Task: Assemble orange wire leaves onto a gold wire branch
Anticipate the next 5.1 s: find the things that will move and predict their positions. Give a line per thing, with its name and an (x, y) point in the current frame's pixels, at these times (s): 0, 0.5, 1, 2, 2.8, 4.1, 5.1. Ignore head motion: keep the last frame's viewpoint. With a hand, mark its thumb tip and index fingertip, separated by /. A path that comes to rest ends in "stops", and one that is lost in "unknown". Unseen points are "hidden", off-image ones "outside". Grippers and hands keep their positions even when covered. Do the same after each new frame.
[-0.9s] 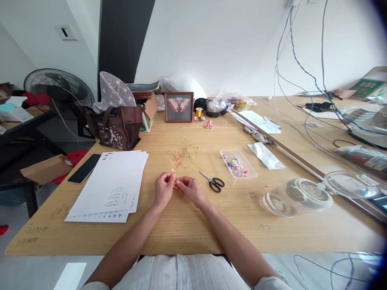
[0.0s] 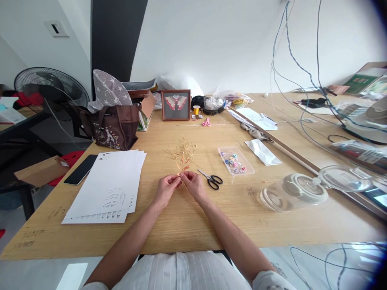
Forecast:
orange wire leaf sprig: (183, 165) (182, 166) (181, 167) (161, 158) (175, 165) (175, 165) (184, 166)
left hand: (182, 178)/(182, 179) (181, 177)/(180, 183) (180, 180)/(181, 181) (166, 170)/(164, 172) (177, 177)/(174, 174) (178, 176)/(176, 177) (180, 180)/(182, 178)
right hand: (181, 174)/(181, 180) (180, 174)/(180, 180) (180, 174)/(180, 179) (172, 185)/(172, 187) (181, 177)/(177, 178) (178, 177)/(176, 175) (179, 175)/(181, 180)

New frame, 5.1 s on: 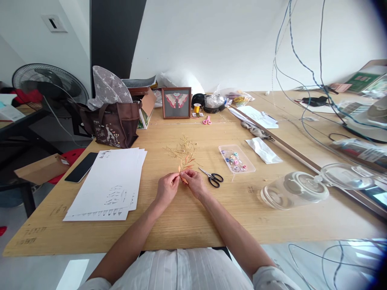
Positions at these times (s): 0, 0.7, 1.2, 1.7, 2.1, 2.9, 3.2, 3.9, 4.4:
orange wire leaf sprig: (185, 164) (185, 164) (187, 166) (187, 164) (186, 165) (180, 163) (180, 163) (181, 163) (175, 159)
left hand: (181, 178)/(183, 176) (182, 179)/(180, 177) (178, 177)/(180, 178) (180, 175)/(181, 180) (182, 177)/(180, 179) (179, 174)/(179, 177) (180, 175)/(179, 175) (180, 175)/(179, 175) (176, 172)/(174, 172)

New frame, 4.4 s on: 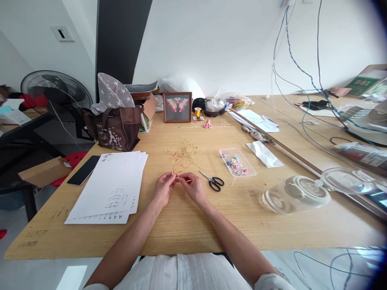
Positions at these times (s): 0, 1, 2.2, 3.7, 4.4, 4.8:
orange wire leaf sprig: (176, 163) (174, 164) (175, 165) (174, 150) (163, 149) (160, 148)
left hand: (177, 175)/(175, 175) (175, 174)/(174, 167) (169, 169)/(170, 169) (158, 170)/(159, 171) (161, 172)/(164, 172) (161, 172)/(164, 172)
right hand: (180, 178)/(178, 178) (181, 181)/(180, 184) (185, 180)/(183, 183) (186, 156)/(185, 159) (172, 142)/(171, 142) (170, 147)/(170, 149)

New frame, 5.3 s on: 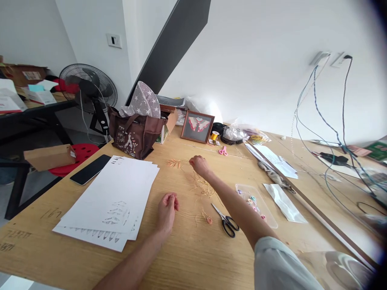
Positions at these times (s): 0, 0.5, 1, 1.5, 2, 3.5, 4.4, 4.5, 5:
orange wire leaf sprig: (174, 164) (175, 164) (175, 171) (176, 184) (175, 184) (178, 181) (178, 179) (179, 180) (181, 183)
left hand: (175, 196)/(177, 196) (174, 195)/(177, 196) (175, 191)/(173, 190) (178, 194)/(178, 197) (182, 195)/(180, 194) (180, 194)/(182, 193) (180, 192)/(180, 193) (181, 193)/(181, 194) (183, 195)/(183, 196)
right hand: (192, 163)/(190, 164) (183, 162)/(182, 162) (181, 184)/(182, 189) (179, 198)/(178, 203) (180, 197)/(179, 203) (180, 196)/(179, 202) (187, 192)/(184, 192) (188, 192)/(185, 188) (189, 192)/(186, 197)

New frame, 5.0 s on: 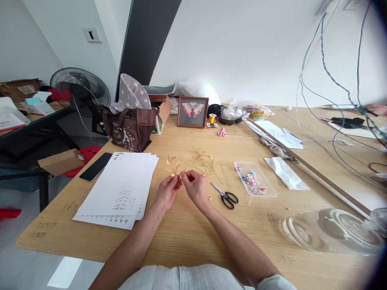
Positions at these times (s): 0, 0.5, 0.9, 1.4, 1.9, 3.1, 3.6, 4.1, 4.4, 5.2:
orange wire leaf sprig: (174, 166) (174, 167) (174, 165) (181, 167) (178, 166) (180, 165) (178, 164) (167, 166) (169, 166) (168, 153)
right hand: (183, 173)/(181, 179) (182, 175)/(179, 180) (182, 174)/(181, 172) (187, 171)/(186, 174) (185, 171)/(185, 170) (178, 176)/(181, 173) (183, 171)/(186, 170) (179, 178)/(178, 181) (179, 178)/(178, 182) (181, 157)/(182, 159)

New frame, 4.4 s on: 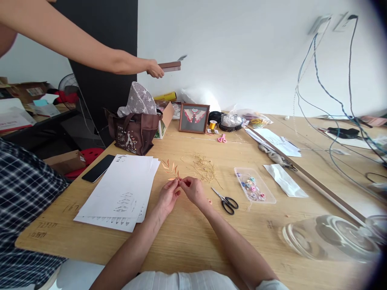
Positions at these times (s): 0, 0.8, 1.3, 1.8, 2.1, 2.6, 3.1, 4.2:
orange wire leaf sprig: (171, 169) (170, 157) stops
right hand: (181, 182)/(180, 185) (183, 161)/(183, 164) (179, 161)/(180, 160) (179, 160)/(179, 161) (178, 160)/(178, 161) (180, 160)/(179, 161) (183, 159)/(181, 159) (173, 157)/(173, 156)

